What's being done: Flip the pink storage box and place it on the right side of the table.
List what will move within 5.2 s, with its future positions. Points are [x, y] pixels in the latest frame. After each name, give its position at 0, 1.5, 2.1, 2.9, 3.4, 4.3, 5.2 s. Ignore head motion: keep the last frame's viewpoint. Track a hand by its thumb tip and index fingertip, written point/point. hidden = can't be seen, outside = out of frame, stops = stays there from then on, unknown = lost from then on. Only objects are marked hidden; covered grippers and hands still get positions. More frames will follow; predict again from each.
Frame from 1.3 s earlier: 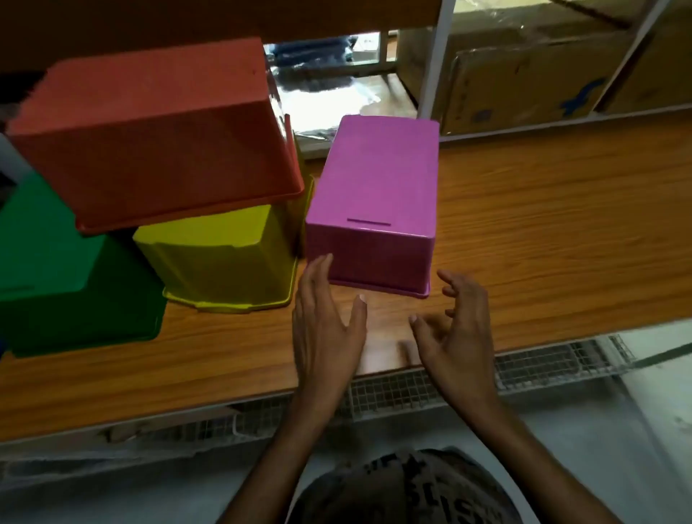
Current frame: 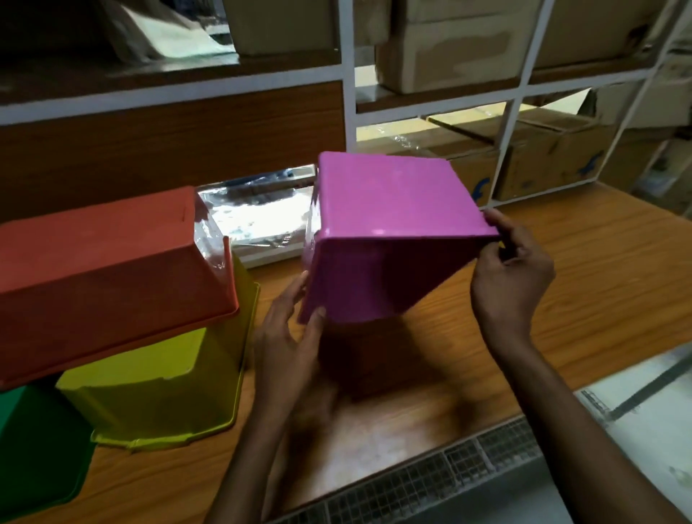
pink storage box: [389, 232] [385, 362] [499, 503] outside outside outside outside
left hand: [322, 308]/[302, 270] [302, 339]/[309, 315] [378, 515]/[371, 461] outside outside outside outside/[681, 205]
right hand: [495, 245]/[489, 210] [459, 349]/[456, 322] [633, 517]/[617, 451] outside unknown

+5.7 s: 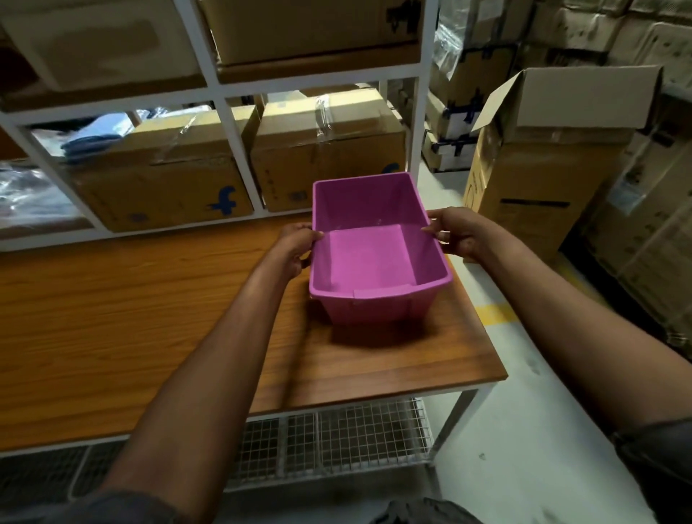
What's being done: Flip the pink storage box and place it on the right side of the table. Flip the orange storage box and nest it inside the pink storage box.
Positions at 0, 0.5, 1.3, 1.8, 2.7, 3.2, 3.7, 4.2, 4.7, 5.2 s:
left hand: [320, 238]/[324, 231] [319, 228]/[306, 218] [296, 388]/[304, 378] outside/[218, 502] outside outside outside outside outside outside
right hand: [429, 239]/[411, 222] [429, 229]/[428, 207] [399, 389]/[393, 371] outside/[284, 485] outside outside outside outside outside outside

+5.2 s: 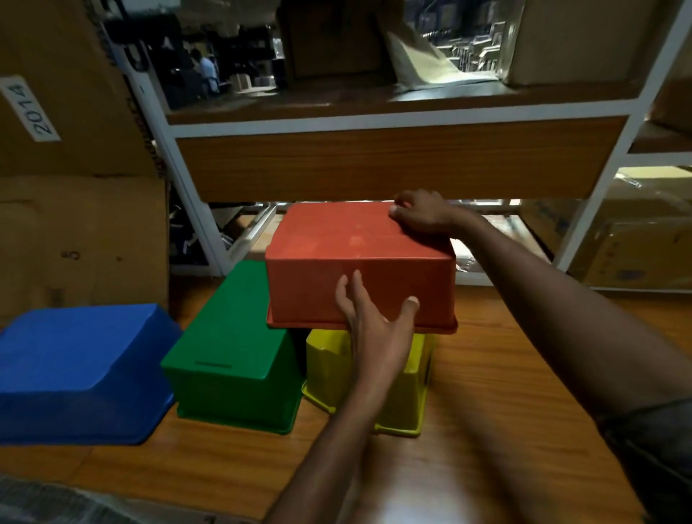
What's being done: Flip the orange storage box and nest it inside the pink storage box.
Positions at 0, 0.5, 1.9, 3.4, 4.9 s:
orange storage box: [360, 265] [369, 251] [421, 187] [522, 447] hidden
left hand: [414, 297]/[358, 267] [349, 234]/[307, 223] [307, 229]/[301, 207] [407, 388]/[407, 367] outside
right hand: [393, 211]/[397, 204] [436, 184]/[423, 172] [501, 179]/[517, 125] outside unknown

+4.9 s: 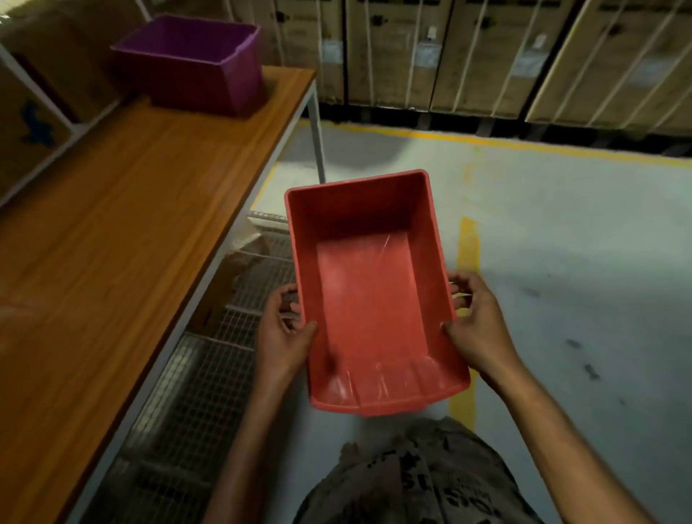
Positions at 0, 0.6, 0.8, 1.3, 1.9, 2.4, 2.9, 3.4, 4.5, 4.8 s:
orange storage box: [375, 294] [426, 211] [437, 174] [398, 85] outside outside outside outside [202, 20] [202, 19]
left hand: [320, 317]/[304, 285] [375, 220]/[375, 190] [388, 177]/[383, 156] [352, 70]/[348, 71] outside outside outside outside [181, 31]/[167, 30] [174, 23]/[166, 25]
right hand: [445, 318]/[443, 277] [475, 235]/[479, 202] [485, 189]/[482, 160] [434, 75]/[427, 64] outside outside outside outside [229, 12]/[224, 8] [225, 4]/[218, 3]

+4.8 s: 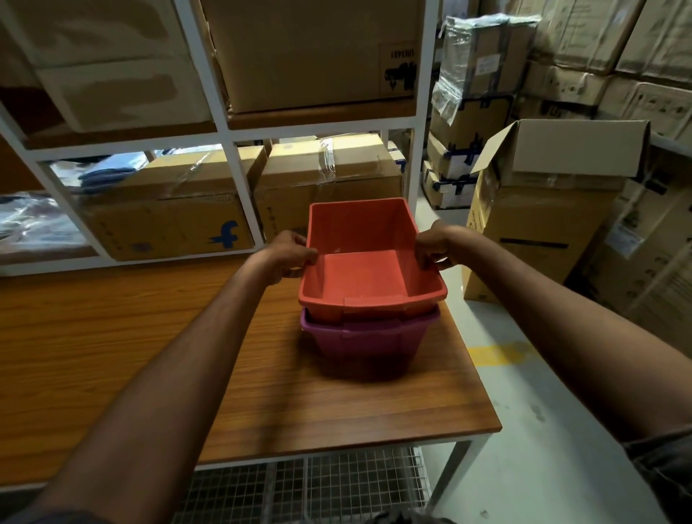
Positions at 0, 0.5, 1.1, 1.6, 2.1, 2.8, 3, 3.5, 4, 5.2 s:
orange storage box: [368, 260] [370, 175] [360, 170] [398, 163] [383, 174] [364, 148] [362, 149] [360, 187] [365, 240] [362, 261]
left hand: [317, 252]/[316, 246] [272, 141]/[264, 154] [312, 122]/[290, 125] [317, 118]/[302, 108] [281, 100]/[267, 94] [287, 159]/[287, 143] [287, 164]/[285, 141] [296, 183]/[292, 173] [310, 214]/[304, 229] [316, 228]/[309, 223]
right hand: [425, 261]/[416, 254] [440, 187]/[430, 168] [427, 171]/[465, 162] [406, 113]/[395, 57] [418, 101]/[413, 68] [437, 127]/[442, 103] [433, 142]/[431, 117] [431, 180]/[419, 152] [413, 216]/[413, 212] [405, 229]/[409, 219]

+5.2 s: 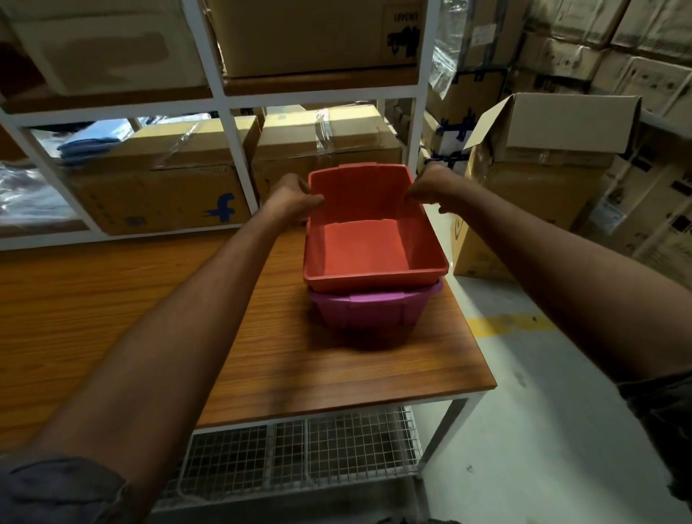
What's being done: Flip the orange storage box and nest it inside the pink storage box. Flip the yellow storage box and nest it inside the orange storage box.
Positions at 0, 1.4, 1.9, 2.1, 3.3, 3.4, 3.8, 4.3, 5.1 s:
orange storage box: [370, 229] [261, 366] hidden hidden hidden hidden hidden hidden hidden
left hand: [321, 198]/[314, 193] outside outside outside outside outside outside outside outside
right hand: [408, 199]/[412, 189] outside outside outside outside outside outside outside outside

